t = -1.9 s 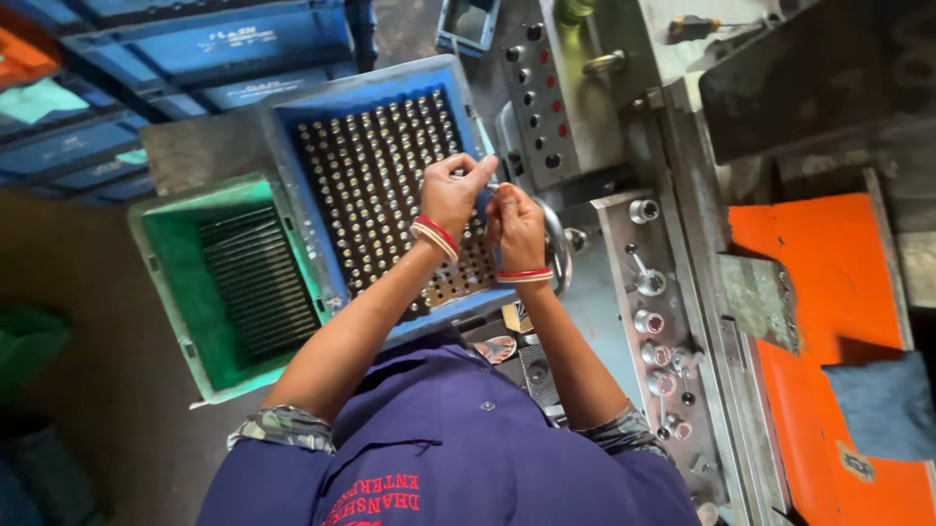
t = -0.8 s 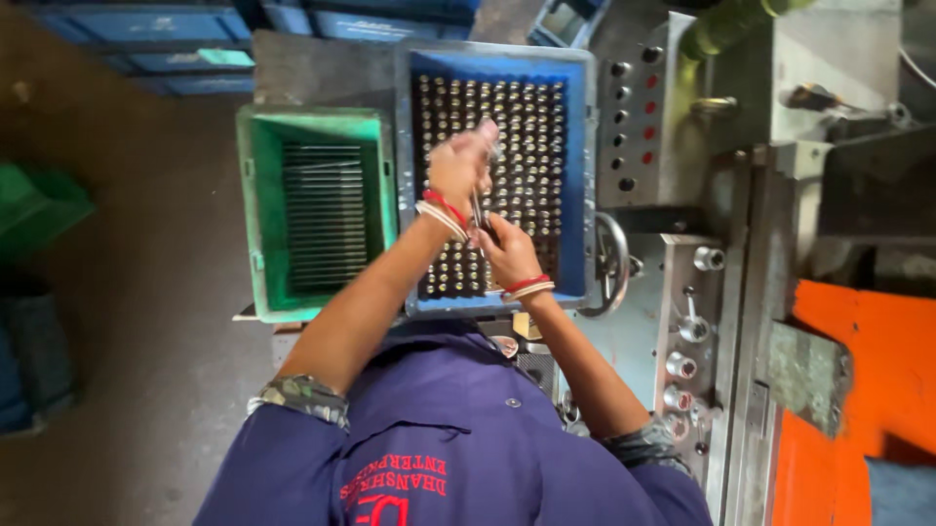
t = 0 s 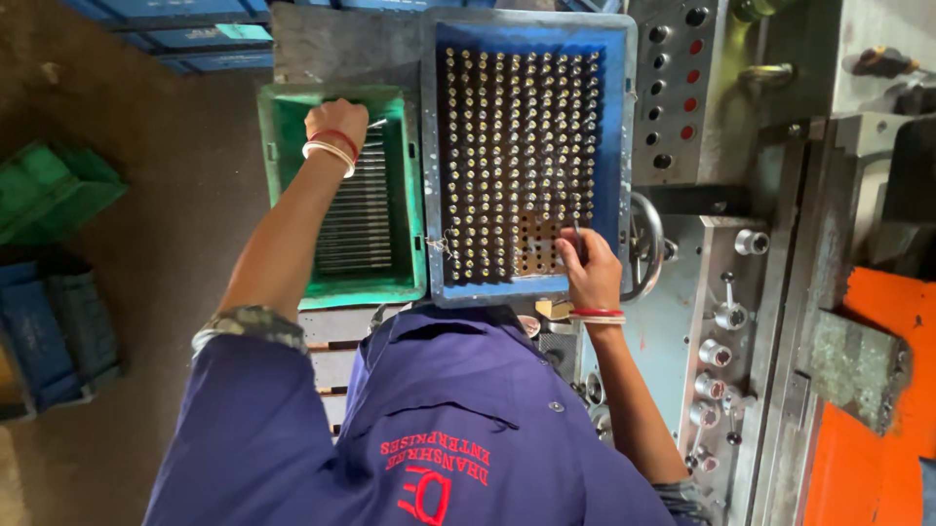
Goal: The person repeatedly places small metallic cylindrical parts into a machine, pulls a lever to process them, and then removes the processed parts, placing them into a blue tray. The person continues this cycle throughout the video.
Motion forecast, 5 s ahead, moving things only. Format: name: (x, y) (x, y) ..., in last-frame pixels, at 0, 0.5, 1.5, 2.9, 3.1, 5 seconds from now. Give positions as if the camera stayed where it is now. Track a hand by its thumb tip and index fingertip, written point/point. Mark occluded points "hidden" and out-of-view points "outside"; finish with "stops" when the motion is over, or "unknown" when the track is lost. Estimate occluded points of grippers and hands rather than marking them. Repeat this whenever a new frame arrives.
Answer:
steel rod: (576, 240) (578, 264) (606, 219) hidden hidden hidden
steel rod: (363, 126) (357, 136) (527, 197) (716, 316) (704, 329) outside
small metal clamp: hidden hidden (527, 185) (692, 274) (688, 288) outside
left hand: (359, 115)/(354, 121) (360, 122)/(344, 134) (529, 163)/(534, 174) (734, 285)/(695, 297) (715, 298)/(685, 311) outside
right hand: (561, 240)/(567, 235) (566, 267)/(572, 262) (597, 209)/(600, 211) (720, 361)/(732, 353) (717, 364)/(734, 354) outside

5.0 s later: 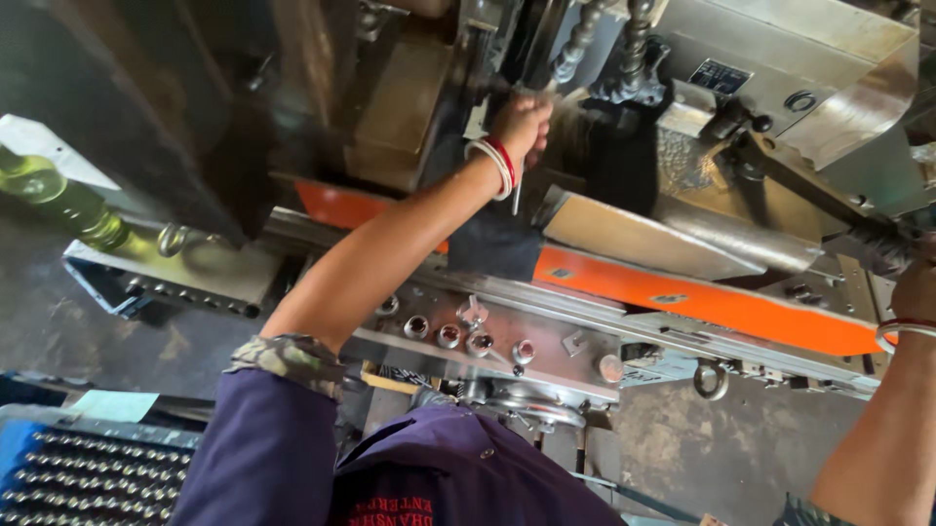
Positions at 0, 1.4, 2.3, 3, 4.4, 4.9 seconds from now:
steel rod: (519, 178) (554, 173) (561, 140) (558, 132) (532, 100) (538, 95)
small metal clamp: (535, 102) hidden hidden hidden (493, 100) (494, 101)
small metal clamp: hidden hidden (523, 84) (522, 80) (504, 80) (509, 80)
long metal machine lever: (816, 190) (811, 176) (820, 181) (815, 174) (797, 165) (779, 170)
left hand: (553, 103)/(552, 105) (570, 104)/(566, 115) (543, 59)/(551, 79) (540, 59)/(555, 77) (512, 77)/(515, 82) (509, 72)/(509, 72)
right hand: (923, 235)/(913, 239) (916, 203)/(906, 213) (919, 223)/(909, 239) (914, 215)/(908, 237) (874, 218)/(881, 236) (866, 229)/(888, 243)

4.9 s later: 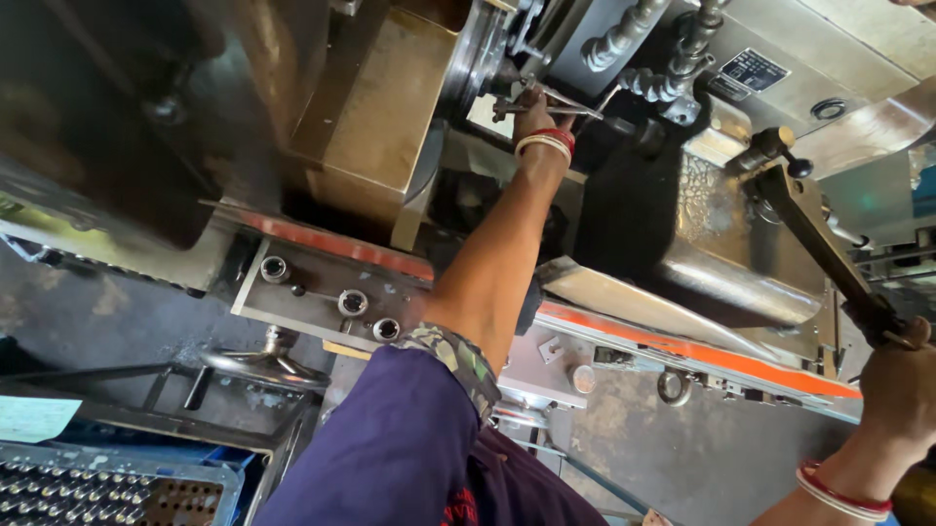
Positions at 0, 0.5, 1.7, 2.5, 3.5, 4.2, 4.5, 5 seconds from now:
steel rod: (567, 101) (584, 169) outside outside outside outside outside outside
small metal clamp: (529, 85) (555, 115) outside outside outside hidden hidden hidden
long metal machine lever: (822, 245) (797, 267) hidden hidden hidden hidden hidden hidden
left hand: (532, 76)/(530, 73) (582, 112)/(585, 92) outside outside outside outside outside outside
right hand: (902, 331)/(917, 347) (664, 416)/(695, 388) outside outside outside outside outside outside

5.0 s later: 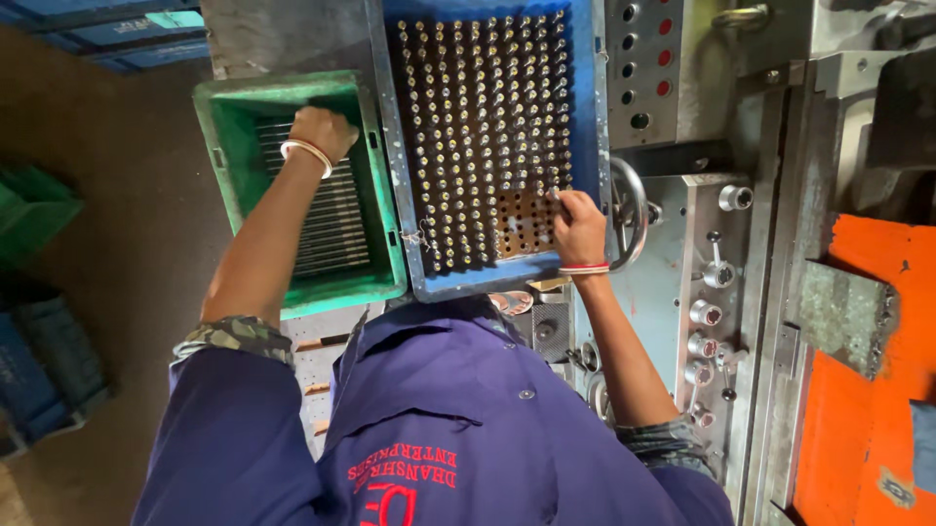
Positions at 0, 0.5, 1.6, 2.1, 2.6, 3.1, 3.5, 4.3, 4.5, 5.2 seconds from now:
steel rod: (325, 129) (318, 143) (590, 255) (620, 279) (607, 305) (567, 241) (608, 227) outside stops
small metal clamp: hidden (314, 128) (579, 227) (595, 246) (597, 266) (606, 204) (647, 191) outside hidden hidden
left hand: (354, 128)/(341, 135) (311, 91)/(322, 130) (593, 204)/(605, 215) (628, 255)/(605, 266) (630, 280)/(602, 292) (609, 185)/(609, 200) (661, 187)/(659, 192) outside outside outside
right hand: (560, 208)/(555, 192) (536, 183)/(547, 186) (592, 290)/(609, 292) (628, 324)/(630, 317) (611, 338)/(621, 340) (649, 324)/(644, 349) (625, 479)/(626, 485) outside outside outside

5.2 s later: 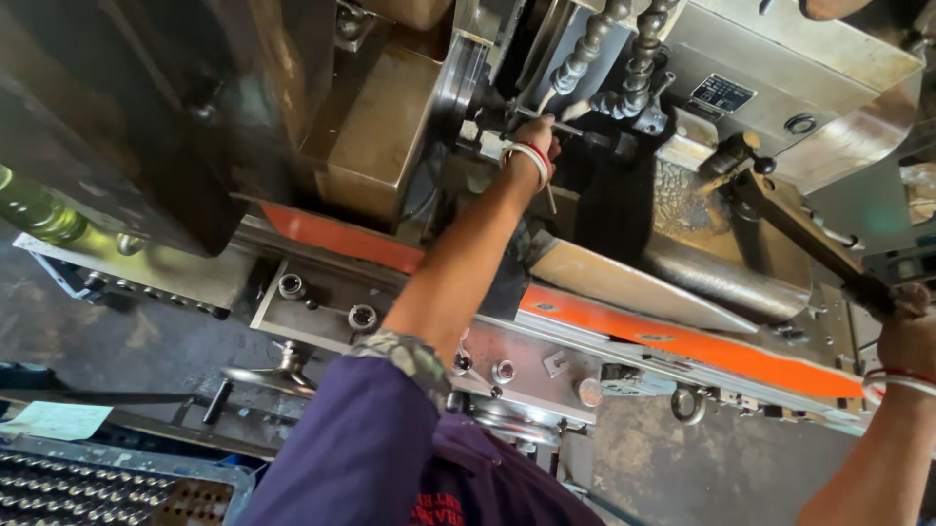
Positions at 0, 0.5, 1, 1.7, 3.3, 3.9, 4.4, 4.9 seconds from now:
steel rod: (553, 124) (555, 125) (570, 127) (558, 121) (548, 120) (535, 133) (536, 131) (491, 127)
steel rod: (548, 190) (566, 176) (556, 178) (555, 170) (539, 130) (548, 124) (542, 122) hidden
small metal clamp: (515, 111) (517, 112) (521, 111) (515, 108) (509, 108) (495, 131) (493, 134) (486, 112)
small metal clamp: hidden hidden hidden hidden (497, 132) (510, 109) (507, 109) hidden
left hand: (554, 104)/(556, 118) (547, 88)/(556, 105) (545, 96)/(545, 122) (531, 89)/(551, 103) (517, 102)/(516, 106) (513, 100)/(522, 102) (507, 98)/(512, 94) (520, 129)/(519, 120)
right hand: (916, 282)/(901, 294) (919, 303)/(907, 332) (925, 297)/(903, 319) (911, 296)/(910, 302) (885, 295)/(875, 322) (900, 320)/(892, 339) (888, 308)/(907, 313) (388, 379)/(385, 351)

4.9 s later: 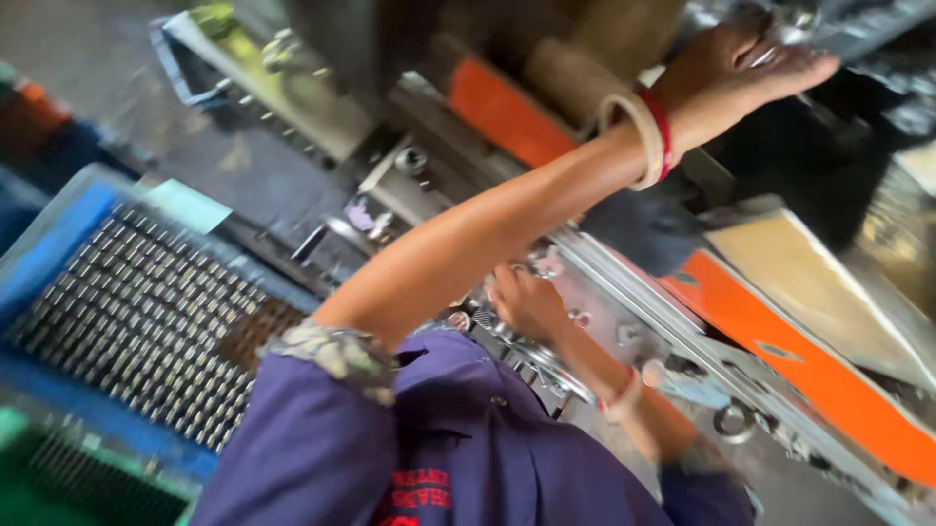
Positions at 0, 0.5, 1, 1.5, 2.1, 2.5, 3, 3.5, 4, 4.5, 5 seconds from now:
steel rod: (763, 56) (246, 207) (134, 284) (70, 392) (86, 433) (94, 453) hidden hidden hidden hidden hidden
steel rod: hidden hidden hidden hidden hidden hidden hidden (88, 401) (146, 384) (243, 300) (221, 305)
small metal clamp: (782, 32) (210, 199) (112, 292) outside outside outside outside outside outside (78, 397) (160, 356)
left hand: (812, 69)/(799, 58) (227, 173)/(240, 197) (111, 261)/(133, 278) outside/(29, 399) outside outside outside outside outside (73, 410)/(92, 406) (153, 354)/(168, 352)
right hand: (490, 287)/(497, 260) (369, 241)/(373, 216) (165, 271)/(180, 298) (69, 396)/(85, 391) (163, 473)/(168, 476) (108, 454)/(85, 459) (62, 371)/(41, 380) (84, 408)/(80, 403) (157, 392)/(159, 383) (242, 309)/(243, 303) (225, 310)/(229, 301)

